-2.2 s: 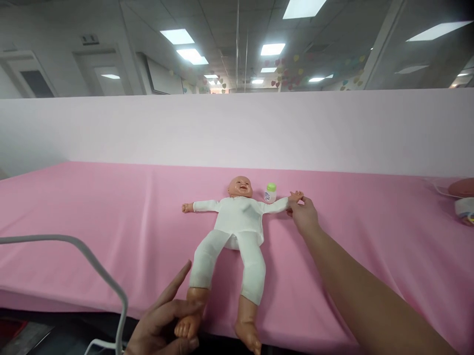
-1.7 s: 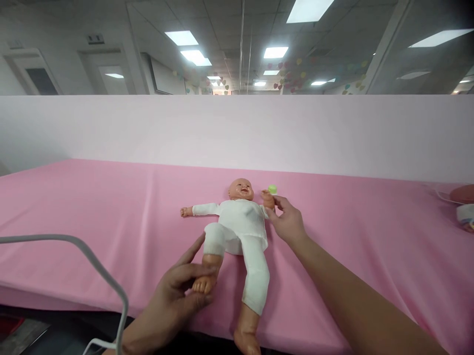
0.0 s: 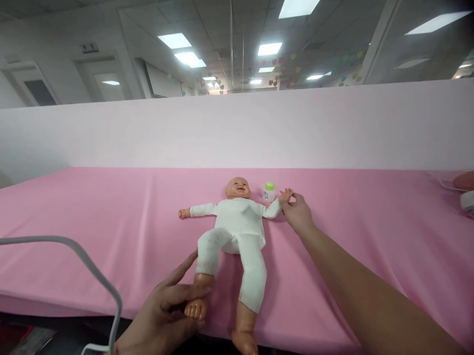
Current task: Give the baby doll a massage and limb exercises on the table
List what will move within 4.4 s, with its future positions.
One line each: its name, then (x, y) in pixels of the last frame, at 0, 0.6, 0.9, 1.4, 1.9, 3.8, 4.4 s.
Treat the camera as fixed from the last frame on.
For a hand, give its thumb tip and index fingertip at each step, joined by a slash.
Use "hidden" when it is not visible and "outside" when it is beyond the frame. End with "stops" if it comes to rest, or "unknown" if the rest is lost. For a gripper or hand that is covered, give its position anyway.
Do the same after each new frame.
left hand: (207, 321)/(213, 292) (235, 252)/(236, 233) (236, 250)/(238, 233) (203, 334)/(207, 300) (211, 326)/(214, 295) (215, 327)/(219, 293) (232, 252)/(235, 234)
right hand: (279, 199)/(286, 193) (253, 221)/(244, 218) (254, 220)/(245, 215) (280, 200)/(286, 195) unknown

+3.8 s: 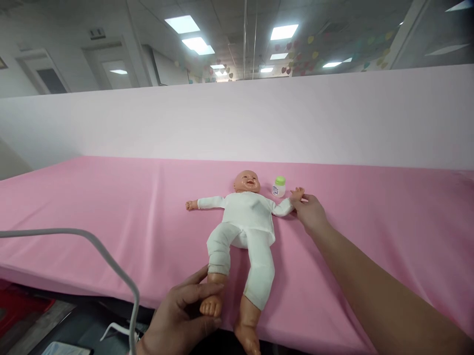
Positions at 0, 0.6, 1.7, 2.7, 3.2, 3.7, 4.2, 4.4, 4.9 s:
left hand: (224, 321)/(227, 287) (241, 247)/(244, 229) (222, 325)/(227, 295) (248, 254)/(247, 235) (219, 306)/(223, 281) (213, 324)/(215, 294) (229, 268)/(229, 246) (237, 245)/(237, 227) (236, 249)/(237, 229)
right hand: (288, 196)/(293, 195) (262, 214)/(252, 208) (294, 198)/(297, 200) (262, 215)/(253, 207) (279, 199)/(280, 189) (296, 200)/(297, 201) (266, 206)/(267, 197) (260, 215)/(253, 211) (268, 207)/(268, 195)

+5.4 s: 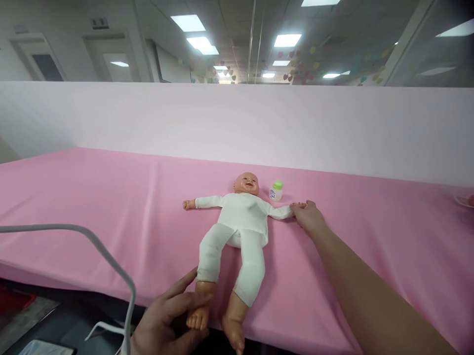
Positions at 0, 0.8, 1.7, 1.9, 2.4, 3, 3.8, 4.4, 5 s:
left hand: (201, 325)/(206, 293) (194, 202)/(192, 192) (201, 200)/(195, 200) (202, 197)/(198, 197) (238, 202)/(240, 201) (232, 201)/(234, 196) (213, 185)/(214, 186) (237, 213)/(247, 202) (209, 192)/(212, 193)
right hand: (292, 206)/(301, 204) (248, 349)/(245, 280) (303, 322)/(307, 278) (278, 315)/(290, 272) (255, 245)/(259, 222) (256, 245)/(262, 224) (275, 319)/(273, 283) (251, 232)/(252, 217) (273, 329)/(272, 296)

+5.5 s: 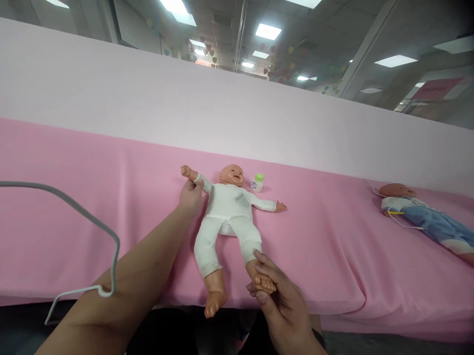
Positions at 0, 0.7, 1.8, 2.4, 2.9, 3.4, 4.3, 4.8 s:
left hand: (201, 180)/(202, 180) (227, 202)/(227, 189) (213, 184)/(212, 183) (229, 202)/(233, 193) (205, 182)/(205, 183) (189, 177)/(193, 179) (228, 204)/(231, 194) (202, 180)/(201, 183)
right hand: (259, 292)/(257, 267) (249, 228)/(247, 214) (257, 310)/(252, 283) (254, 224)/(251, 213) (265, 260)/(262, 241) (263, 276)/(259, 257) (257, 215)/(256, 208) (268, 268)/(264, 252)

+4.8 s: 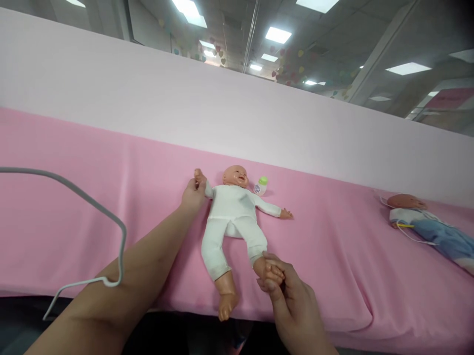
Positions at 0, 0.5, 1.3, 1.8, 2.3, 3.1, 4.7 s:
left hand: (205, 181)/(204, 184) (203, 180)/(201, 179) (230, 204)/(236, 195) (192, 183)/(191, 184) unknown
right hand: (269, 279)/(266, 261) (269, 314)/(264, 288) (256, 237)/(254, 223) (271, 300)/(268, 274) (274, 292)/(272, 266) (268, 258)/(265, 238) unknown

